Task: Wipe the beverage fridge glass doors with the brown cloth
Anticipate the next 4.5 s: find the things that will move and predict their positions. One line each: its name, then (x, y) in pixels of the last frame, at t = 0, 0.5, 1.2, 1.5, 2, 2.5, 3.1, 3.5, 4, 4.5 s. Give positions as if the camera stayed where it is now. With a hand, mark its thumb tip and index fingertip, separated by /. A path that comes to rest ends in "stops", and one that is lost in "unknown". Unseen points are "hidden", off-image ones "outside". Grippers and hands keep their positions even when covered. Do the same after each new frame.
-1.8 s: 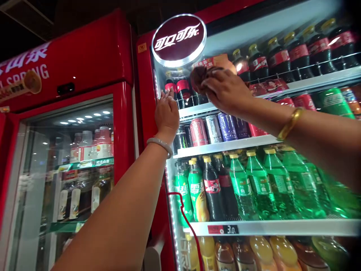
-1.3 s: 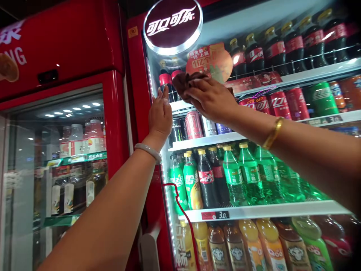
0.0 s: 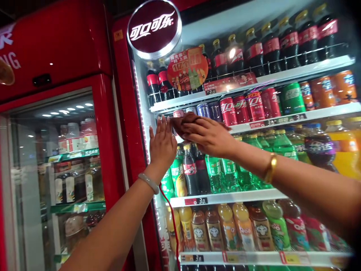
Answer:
brown cloth: (186, 124) (230, 108) (243, 83) (243, 104) (289, 89) (311, 81) (347, 63) outside outside outside
left hand: (173, 136)/(169, 119) (215, 121)/(213, 101) (213, 122)/(213, 102) (230, 121)/(230, 102) (247, 121)/(245, 99) (263, 116)/(258, 96) (303, 106)/(292, 84) (342, 105)/(334, 80) (354, 101)/(354, 75) outside
right hand: (195, 142)/(183, 137) (238, 126)/(225, 120) (238, 109)/(233, 96) (244, 123)/(235, 112) (285, 110)/(279, 98) (303, 102)/(301, 88) (333, 89)/(330, 75) outside outside outside

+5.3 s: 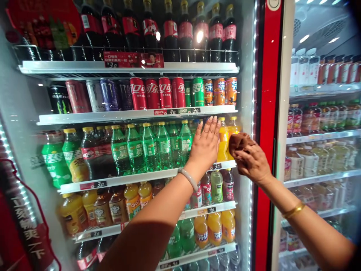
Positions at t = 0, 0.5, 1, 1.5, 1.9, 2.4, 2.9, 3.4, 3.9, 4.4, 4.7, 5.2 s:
brown cloth: (240, 146) (235, 152) (218, 151) (193, 158) (169, 150) (147, 155) (117, 156) (92, 156) (42, 158) (35, 180) (64, 176) (76, 180)
left hand: (217, 141)/(220, 121) (204, 146)/(208, 127) (172, 139)/(170, 119) (167, 144)/(167, 125) (153, 151)/(157, 132) (125, 153)/(123, 133) (95, 156)/(90, 135) (77, 167)/(75, 146) (20, 174)/(17, 151) (24, 199)/(31, 179) (45, 210)/(38, 190) (53, 209)/(29, 194)
right hand: (236, 159)/(232, 151) (228, 163)/(227, 153) (213, 161)/(213, 150) (186, 170)/(183, 158) (164, 167)/(158, 153) (142, 174)/(132, 163) (111, 177)/(97, 166) (88, 180)/(71, 167) (37, 183)/(11, 174) (25, 207)/(4, 197) (51, 201)/(39, 190) (63, 205)/(52, 193)

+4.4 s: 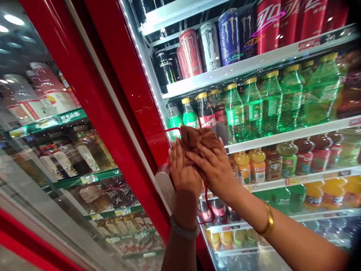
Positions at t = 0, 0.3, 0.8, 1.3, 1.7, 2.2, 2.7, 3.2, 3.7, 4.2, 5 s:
brown cloth: (199, 141) (224, 134) (231, 139) (246, 143) (279, 140) (315, 131) (315, 134) (349, 120) outside outside outside
left hand: (191, 159)/(187, 142) (202, 169)/(195, 152) (206, 168)/(195, 155) (220, 169)/(213, 154) (229, 165)/(224, 151) (240, 164)/(238, 149) (270, 159)/(272, 142) (289, 155)/(298, 137) (323, 150)/(332, 129) (344, 145)/(355, 123) outside
right hand: (200, 165)/(188, 156) (217, 160)/(210, 148) (224, 163)/(218, 151) (239, 167)/(233, 156) (266, 163)/(263, 151) (294, 156)/(299, 138) (301, 159)/(304, 143) (332, 149)/(337, 132) (345, 146)/(359, 128) outside outside

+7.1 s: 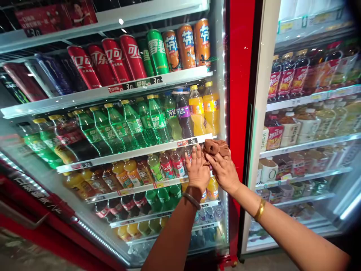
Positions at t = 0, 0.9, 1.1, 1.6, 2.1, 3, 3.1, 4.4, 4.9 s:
brown cloth: (217, 149) (215, 149) (216, 150) (216, 150) (219, 143) (216, 158) (218, 168) (214, 163) (211, 158)
left hand: (205, 162)/(204, 148) (205, 161)/(206, 148) (206, 161)/(206, 148) (207, 161)/(208, 146) (206, 161)/(206, 147) (206, 172)/(207, 160) (206, 174)/(207, 161) (204, 180)/(205, 170) (202, 180)/(203, 170)
right hand: (216, 163)/(206, 153) (218, 164)/(207, 159) (218, 164)/(208, 158) (218, 164)/(209, 159) (218, 161)/(210, 152) (221, 173)/(210, 167) (221, 181)/(210, 174) (219, 176)/(208, 169) (213, 177)/(208, 169)

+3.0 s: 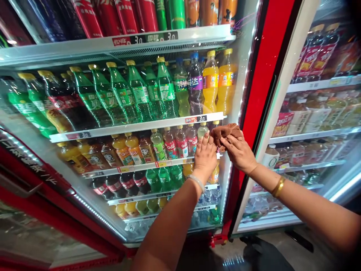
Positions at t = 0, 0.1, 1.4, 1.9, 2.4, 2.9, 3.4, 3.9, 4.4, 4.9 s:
brown cloth: (225, 135) (226, 145) (223, 139) (220, 135) (213, 139) (205, 144) (209, 146) (202, 156) (197, 162) (194, 156)
left hand: (212, 150)/(214, 138) (212, 151)/(214, 138) (208, 159)/(210, 149) (207, 158)/(208, 149) (204, 160)/(203, 149) (193, 164)/(197, 155) (188, 166)/(196, 155) (184, 168)/(189, 156) (182, 169)/(185, 157) (176, 171)/(183, 160)
right hand: (228, 150)/(219, 143) (226, 159)/(217, 151) (225, 153)/(217, 143) (219, 155)/(217, 143) unknown

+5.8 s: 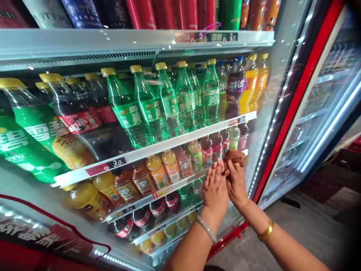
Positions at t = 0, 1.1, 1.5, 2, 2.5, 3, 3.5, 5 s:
brown cloth: (235, 159) (226, 164) (223, 163) (208, 171) (193, 181) (174, 201) (158, 215) (135, 244)
left hand: (221, 179)/(222, 164) (209, 183)/(208, 170) (198, 186)/(197, 173) (190, 191)/(189, 177) (181, 199)/(179, 186) (166, 212)/(161, 199) (149, 224)/(146, 210) (126, 254)/(116, 240)
right hand: (228, 175)/(230, 163) (225, 181)/(221, 172) (220, 181)/(218, 170) (207, 187)/(202, 180) (196, 198)/(186, 193) (177, 217)/(163, 216) (160, 232)/(142, 234) (144, 254)/(124, 263)

